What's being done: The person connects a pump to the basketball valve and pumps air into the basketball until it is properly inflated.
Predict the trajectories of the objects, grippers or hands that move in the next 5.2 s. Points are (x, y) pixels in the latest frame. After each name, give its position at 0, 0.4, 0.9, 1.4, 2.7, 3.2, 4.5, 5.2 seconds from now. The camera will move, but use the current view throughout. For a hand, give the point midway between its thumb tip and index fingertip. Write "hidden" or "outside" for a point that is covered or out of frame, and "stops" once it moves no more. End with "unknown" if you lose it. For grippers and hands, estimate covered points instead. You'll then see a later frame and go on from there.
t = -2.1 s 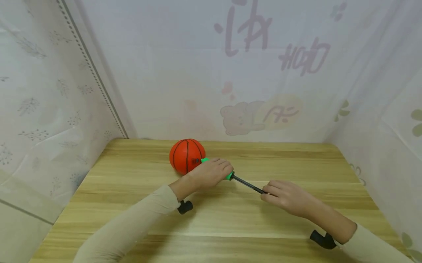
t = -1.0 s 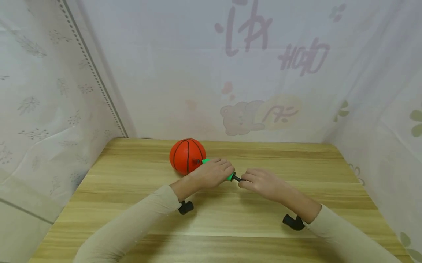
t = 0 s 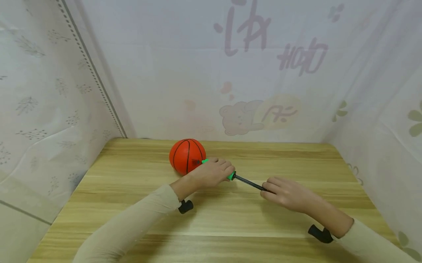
right hand: (259, 196) (243, 187) (245, 188) (262, 197) (255, 195) (252, 192) (261, 196) (241, 184)

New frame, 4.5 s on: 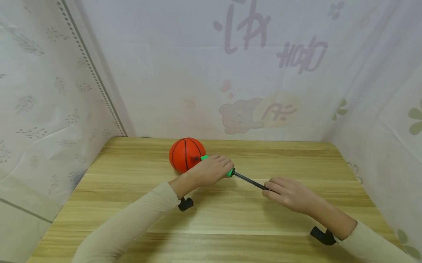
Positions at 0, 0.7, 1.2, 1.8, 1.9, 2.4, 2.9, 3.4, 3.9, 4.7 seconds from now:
right hand: (260, 194) (240, 182) (261, 196) (247, 188) (243, 186) (247, 190) (263, 198) (246, 190) (242, 190) (261, 199)

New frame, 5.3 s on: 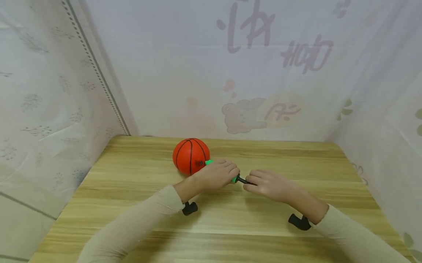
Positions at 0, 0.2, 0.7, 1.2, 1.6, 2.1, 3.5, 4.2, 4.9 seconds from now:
right hand: (243, 187) (244, 188) (264, 199) (254, 192) (241, 184) (263, 198) (265, 197) (242, 184) (263, 196)

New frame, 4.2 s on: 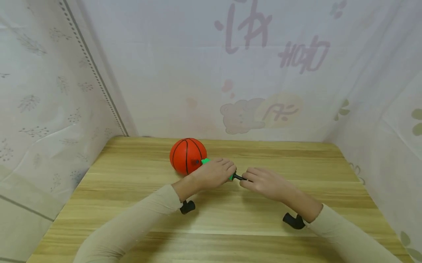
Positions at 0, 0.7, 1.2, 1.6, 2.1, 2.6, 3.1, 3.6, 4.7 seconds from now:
left hand: (227, 178) (226, 178) (227, 178) (228, 177) (226, 177) (226, 177) (229, 177) (230, 176) (225, 168)
right hand: (240, 184) (261, 195) (250, 191) (238, 184) (260, 195) (256, 191) (240, 183) (240, 179) (246, 178)

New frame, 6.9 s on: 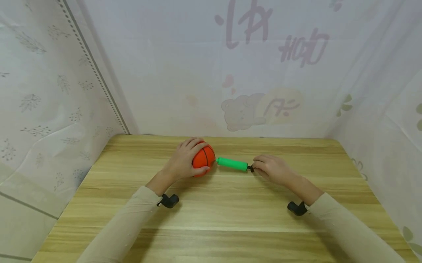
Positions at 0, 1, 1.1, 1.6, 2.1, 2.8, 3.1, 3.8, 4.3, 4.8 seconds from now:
right hand: (249, 170) (217, 158) (214, 160) (211, 163) (213, 164) (215, 165) stops

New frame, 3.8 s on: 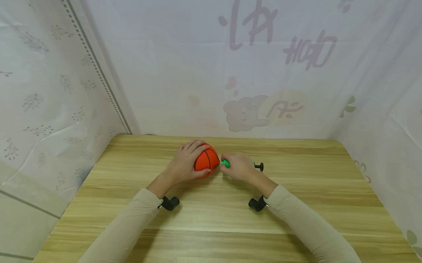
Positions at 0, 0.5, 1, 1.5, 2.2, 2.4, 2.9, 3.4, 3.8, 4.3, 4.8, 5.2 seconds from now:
green hand pump with black plunger: (239, 164) (240, 164) (240, 164) (241, 164) (241, 164) (241, 164) (242, 164) (243, 165) (244, 166) (246, 166) (248, 166) (262, 165)
right hand: (218, 167) (219, 167) (219, 167) (221, 167) (222, 167) (222, 167) (222, 167) (223, 167) (224, 168) (226, 168) (228, 168) (241, 164)

